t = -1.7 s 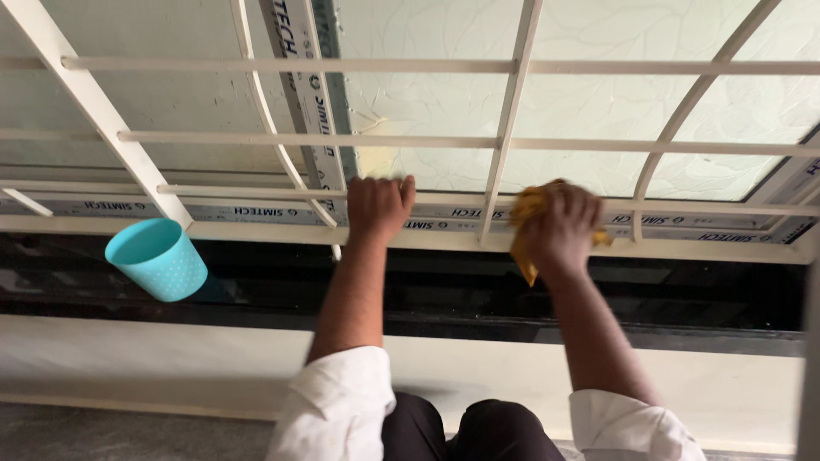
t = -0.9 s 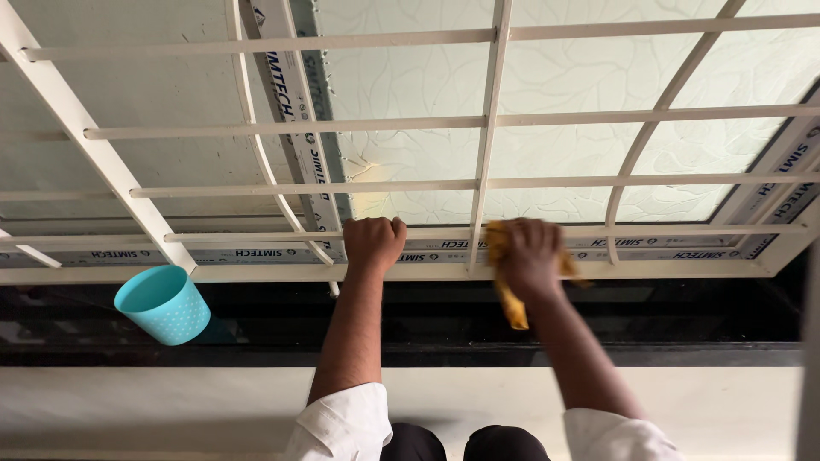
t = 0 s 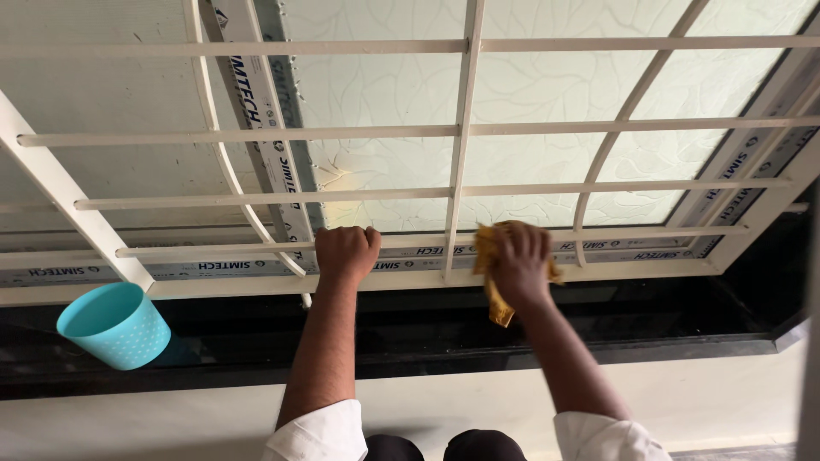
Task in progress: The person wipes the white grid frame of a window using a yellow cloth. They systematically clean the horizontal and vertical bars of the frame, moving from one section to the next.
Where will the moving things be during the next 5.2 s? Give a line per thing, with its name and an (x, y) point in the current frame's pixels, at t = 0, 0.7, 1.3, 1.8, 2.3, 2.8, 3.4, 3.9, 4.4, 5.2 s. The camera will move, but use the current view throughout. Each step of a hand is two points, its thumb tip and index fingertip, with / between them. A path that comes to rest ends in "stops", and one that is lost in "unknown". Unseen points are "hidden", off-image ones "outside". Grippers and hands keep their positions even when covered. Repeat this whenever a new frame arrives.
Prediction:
yellow cloth: (505, 265) (546, 251) (477, 236) (552, 218) (479, 221) (544, 228) (484, 245) (508, 249) (549, 257) (549, 261)
right hand: (494, 256)/(496, 228) (556, 241)/(550, 225) (468, 211)/(457, 183) (549, 200)/(550, 178) (481, 216)/(476, 184) (533, 231)/(539, 207) (473, 261)/(473, 246) (486, 274)/(486, 248) (541, 264)/(547, 248) (526, 266)/(538, 254)

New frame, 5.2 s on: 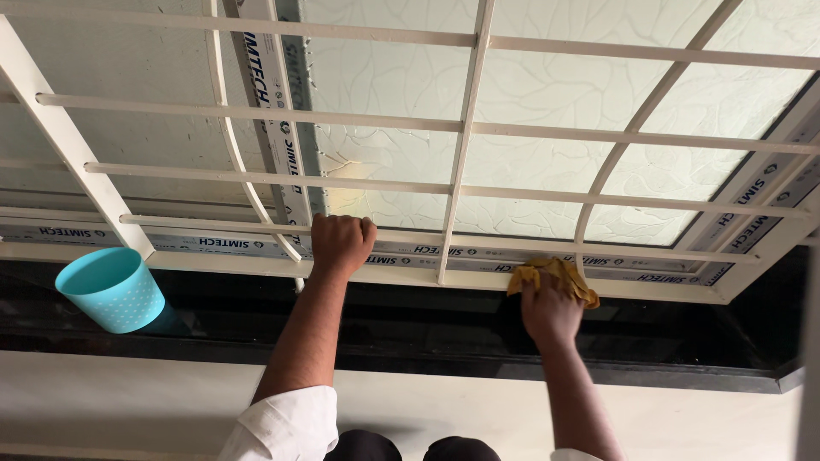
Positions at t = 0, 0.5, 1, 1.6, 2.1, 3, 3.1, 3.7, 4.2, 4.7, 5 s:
yellow cloth: (552, 278) (494, 276) (513, 270) (495, 257) (488, 255) (495, 252) (496, 254) (489, 244) (545, 257) (495, 261) (536, 259)
right hand: (528, 280)/(542, 269) (473, 287)/(479, 270) (545, 262)/(531, 259) (488, 228)/(494, 249) (469, 233)/(478, 240) (460, 249)/(459, 231) (474, 252)/(473, 235) (447, 264)/(458, 235) (516, 264)/(532, 240) (479, 249)/(474, 239) (532, 246)/(529, 234)

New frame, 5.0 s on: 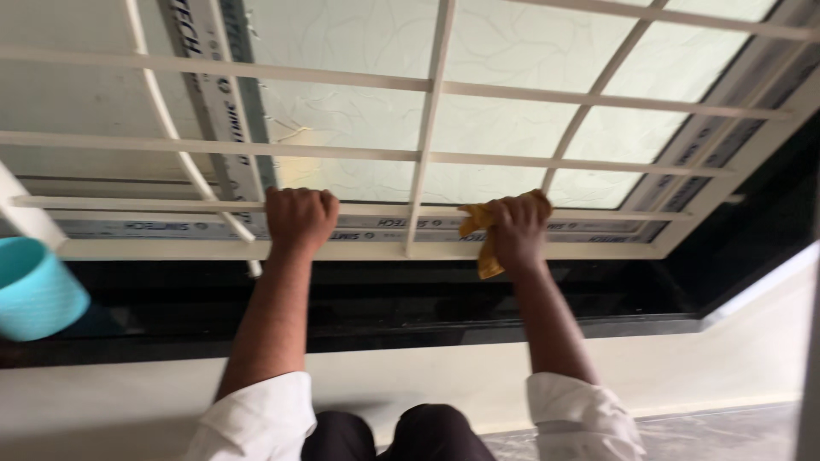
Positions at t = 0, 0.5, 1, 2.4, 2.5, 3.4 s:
yellow cloth: (500, 227) (451, 226) (506, 229) (464, 235) (466, 232) (456, 232)
right hand: (495, 214)/(493, 203) (438, 225)/(429, 200) (504, 228)/(505, 200) (433, 220)/(439, 220) (435, 216)/(440, 216) (442, 233)/(443, 222)

